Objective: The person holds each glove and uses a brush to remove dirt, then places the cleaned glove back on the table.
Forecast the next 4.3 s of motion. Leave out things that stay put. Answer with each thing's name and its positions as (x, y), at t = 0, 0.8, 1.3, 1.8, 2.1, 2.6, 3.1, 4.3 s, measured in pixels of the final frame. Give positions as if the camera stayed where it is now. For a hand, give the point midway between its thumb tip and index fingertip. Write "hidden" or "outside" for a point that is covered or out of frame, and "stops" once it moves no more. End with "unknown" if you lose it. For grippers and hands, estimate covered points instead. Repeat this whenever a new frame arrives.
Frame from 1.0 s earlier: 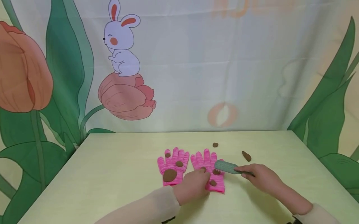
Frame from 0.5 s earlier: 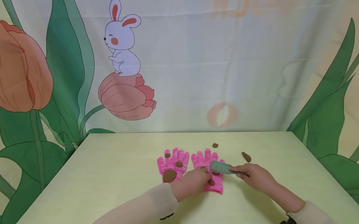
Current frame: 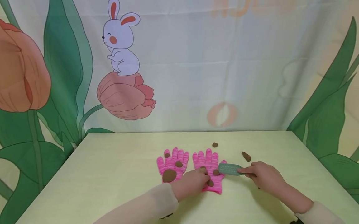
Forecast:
grey-green brush: (232, 169) (228, 169) (229, 170) (222, 166) (231, 171) (237, 171) (237, 165) (256, 169)
small brown dirt lump: (216, 172) hidden hidden (219, 173) (219, 172) (220, 170) (221, 169) (241, 175)
right hand: (229, 168) (227, 166) (228, 167) (224, 163) (230, 168) (237, 169) (235, 163) (253, 168)

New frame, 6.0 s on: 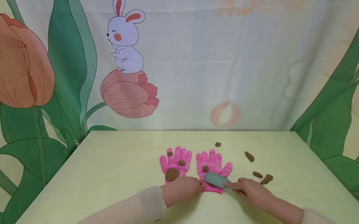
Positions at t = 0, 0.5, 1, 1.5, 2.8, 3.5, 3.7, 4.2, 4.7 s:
grey-green brush: (219, 181) (232, 181) (223, 185) (237, 183) (236, 185) (258, 168) (244, 168) (209, 163) (222, 170)
thin brown dirt lump: hidden (213, 184) (213, 184) (213, 183) hidden (252, 180) stops
right hand: (219, 180) (231, 179) (224, 184) (235, 181) (236, 184) (256, 170) (244, 169) (209, 163) (221, 168)

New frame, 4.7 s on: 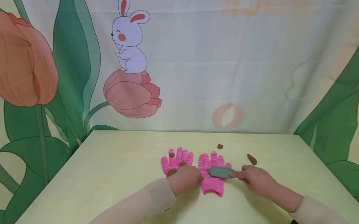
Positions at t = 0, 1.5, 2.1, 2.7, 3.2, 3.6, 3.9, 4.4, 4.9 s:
grey-green brush: (224, 172) (234, 168) (211, 166) (236, 161) (215, 152) (229, 148) (220, 149) (226, 148) (256, 148)
small brown dirt lump: hidden (214, 170) (217, 166) (219, 163) (209, 159) (212, 154) (217, 152) (226, 149) (236, 145)
left hand: (192, 174) (193, 175) (191, 176) (192, 177) (195, 183) (194, 179) (194, 179) (195, 179) (200, 183)
right hand: (223, 171) (232, 167) (213, 164) (235, 160) (216, 153) (224, 149) (219, 149) (223, 147) (249, 149)

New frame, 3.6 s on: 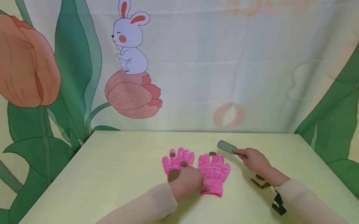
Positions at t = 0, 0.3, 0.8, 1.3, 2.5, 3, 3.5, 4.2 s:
grey-green brush: (229, 148) (221, 149) (227, 148) (257, 148) (223, 154) (200, 158) (185, 160) (195, 165)
pink knit glove: (213, 175) (214, 174) (214, 174) (215, 174) (219, 171) stops
small brown dirt lump: (213, 154) (218, 152) (227, 149) (236, 146) stops
left hand: (195, 179) (195, 179) (195, 179) (201, 184) (181, 173) (171, 170) stops
right hand: (224, 149) (219, 149) (224, 148) (250, 149) (221, 154) (202, 156) (187, 159) (196, 164)

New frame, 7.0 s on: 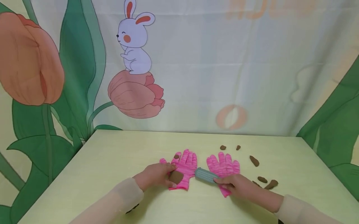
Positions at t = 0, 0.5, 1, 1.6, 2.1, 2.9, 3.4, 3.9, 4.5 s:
grey-green brush: (209, 177) (195, 159) (210, 173) (203, 167) (193, 157) (196, 159) (192, 162) (200, 153) (209, 142)
oval brown dirt lump: hidden (187, 166) (192, 170) (188, 166) (187, 165) (186, 166) (186, 166) (192, 160) (199, 153)
left hand: (173, 170) (177, 170) (176, 172) stops
right hand: (209, 175) (197, 160) (209, 170) (203, 165) (194, 155) (199, 157) (197, 159) unknown

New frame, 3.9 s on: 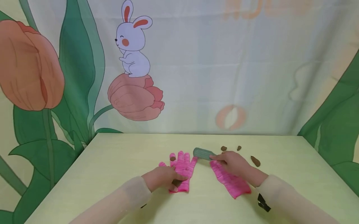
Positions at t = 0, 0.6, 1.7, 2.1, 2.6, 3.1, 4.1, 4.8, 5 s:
grey-green brush: (200, 154) (209, 144) (187, 152) (180, 163) (182, 180) (180, 168) (179, 181) (180, 169) (185, 184)
oval brown dirt lump: (193, 162) (200, 155) (204, 150) stops
left hand: (178, 176) (179, 176) (169, 172) (167, 172) stops

